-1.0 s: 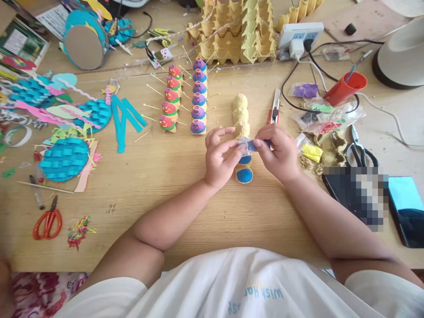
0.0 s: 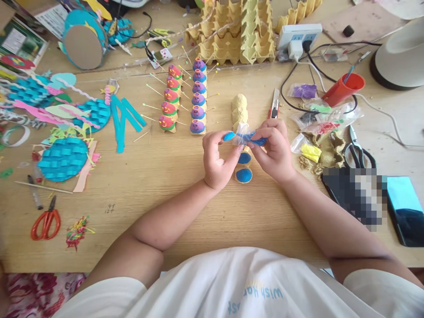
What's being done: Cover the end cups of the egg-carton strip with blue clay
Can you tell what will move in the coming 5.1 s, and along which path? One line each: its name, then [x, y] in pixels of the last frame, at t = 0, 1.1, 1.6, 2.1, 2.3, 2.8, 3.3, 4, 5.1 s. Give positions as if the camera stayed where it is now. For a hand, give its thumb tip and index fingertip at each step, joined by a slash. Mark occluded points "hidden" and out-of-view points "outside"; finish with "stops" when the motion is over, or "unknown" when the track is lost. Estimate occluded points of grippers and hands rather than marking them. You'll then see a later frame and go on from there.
small plastic bag of blue clay: [251, 139] [250, 142] [250, 139] [253, 144] [253, 146] [269, 139] [288, 132] stops
small lump of blue clay: [229, 136] [231, 139] [225, 133] [230, 134] [231, 134] [226, 130] [234, 133] [247, 139] [245, 142]
left hand: [240, 146]/[227, 132] [239, 147]/[232, 136] [237, 146]/[224, 125] [243, 148]/[231, 132] [245, 148]/[232, 133] [211, 138]/[223, 131] [214, 144]/[241, 144] [234, 142]/[238, 133] [245, 147]/[245, 144]
right hand: [243, 145]/[249, 139] [245, 147]/[245, 146] [245, 146]/[246, 134] [245, 144]/[248, 144] [247, 142]/[250, 148] [278, 121]/[276, 127] [239, 151]/[235, 138] [246, 140]/[245, 141] [245, 147]/[247, 153]

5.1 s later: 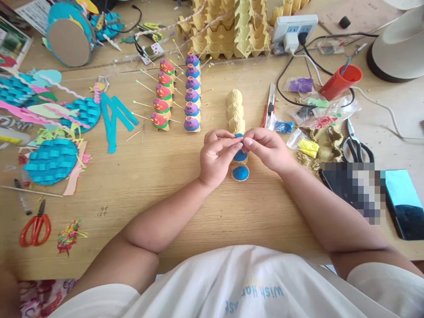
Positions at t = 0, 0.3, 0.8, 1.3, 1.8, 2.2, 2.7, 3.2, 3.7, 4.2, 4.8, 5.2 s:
egg-carton strip with blue cups: [237, 132] [237, 132] [237, 132] [238, 134] [240, 132] [241, 133] [242, 134] [245, 126] [240, 125] [235, 124] stops
small lump of blue clay: [240, 139] [252, 129] [260, 133] hidden hidden hidden hidden hidden hidden hidden hidden hidden
left hand: [241, 143]/[241, 140] [221, 132]/[222, 131] [224, 130]/[229, 131] [233, 140]/[231, 123] [227, 140]/[235, 126] [220, 140]/[240, 129] [227, 142]/[243, 131] [236, 151]/[249, 124] [226, 138]/[225, 121] [234, 130]/[238, 138] [236, 132]/[236, 140] [239, 133]/[235, 142]
right hand: [240, 143]/[243, 150] [253, 125]/[253, 136] [255, 121]/[258, 127] [246, 135]/[258, 148] [238, 128]/[248, 136] [239, 126]/[245, 136] [240, 127]/[252, 139] [245, 120]/[258, 136] unknown

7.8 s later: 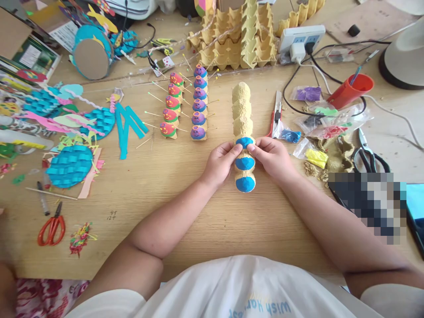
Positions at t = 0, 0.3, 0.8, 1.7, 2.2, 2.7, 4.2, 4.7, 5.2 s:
right hand: [243, 145]/[253, 154] [251, 140]/[256, 152] [251, 137]/[259, 153] [246, 145]/[252, 152] [250, 141]/[255, 153] [252, 140]/[256, 153] [259, 136]/[262, 152] [256, 140]/[260, 151] [251, 142]/[262, 152]

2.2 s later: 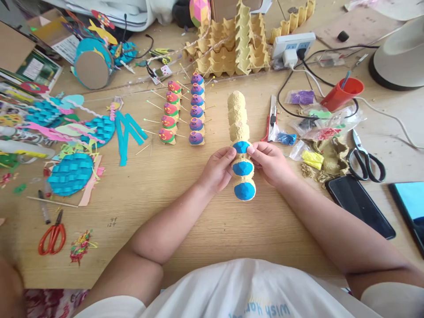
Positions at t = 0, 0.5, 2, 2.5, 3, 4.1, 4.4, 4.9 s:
right hand: [245, 146]/[252, 157] [247, 145]/[252, 156] [253, 140]/[259, 156] [251, 144]/[256, 155] [247, 146]/[258, 156] stops

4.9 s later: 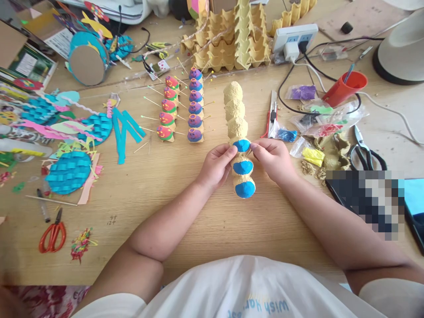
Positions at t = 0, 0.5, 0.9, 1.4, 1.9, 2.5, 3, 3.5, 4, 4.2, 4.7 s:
right hand: [246, 143]/[251, 155] [248, 140]/[250, 152] [249, 142]/[250, 151] [247, 142]/[250, 151] [244, 144]/[248, 152] [246, 144]/[251, 153] [243, 146]/[248, 152] [237, 151]/[247, 157] [236, 152]/[246, 158] [235, 152]/[246, 159] [240, 148]/[246, 156]

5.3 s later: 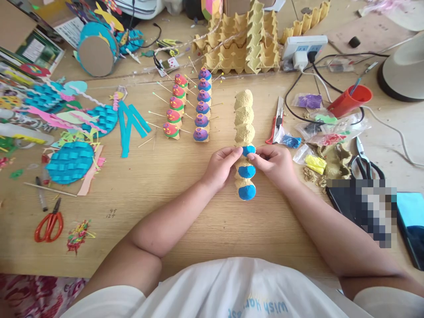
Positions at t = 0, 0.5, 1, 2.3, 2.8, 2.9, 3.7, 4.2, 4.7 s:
left hand: [247, 142]/[242, 157] [243, 139]/[243, 151] [249, 148]/[245, 152] [254, 154]/[248, 158] [252, 153]/[249, 154] [253, 153]/[249, 154] [247, 149]/[246, 158] stops
right hand: [242, 154]/[253, 163] [248, 149]/[251, 159] [247, 150]/[252, 157] [252, 148]/[259, 156] [250, 150]/[259, 157] [250, 149]/[260, 157] [246, 155]/[259, 159] [255, 147]/[255, 155] [258, 145]/[256, 154]

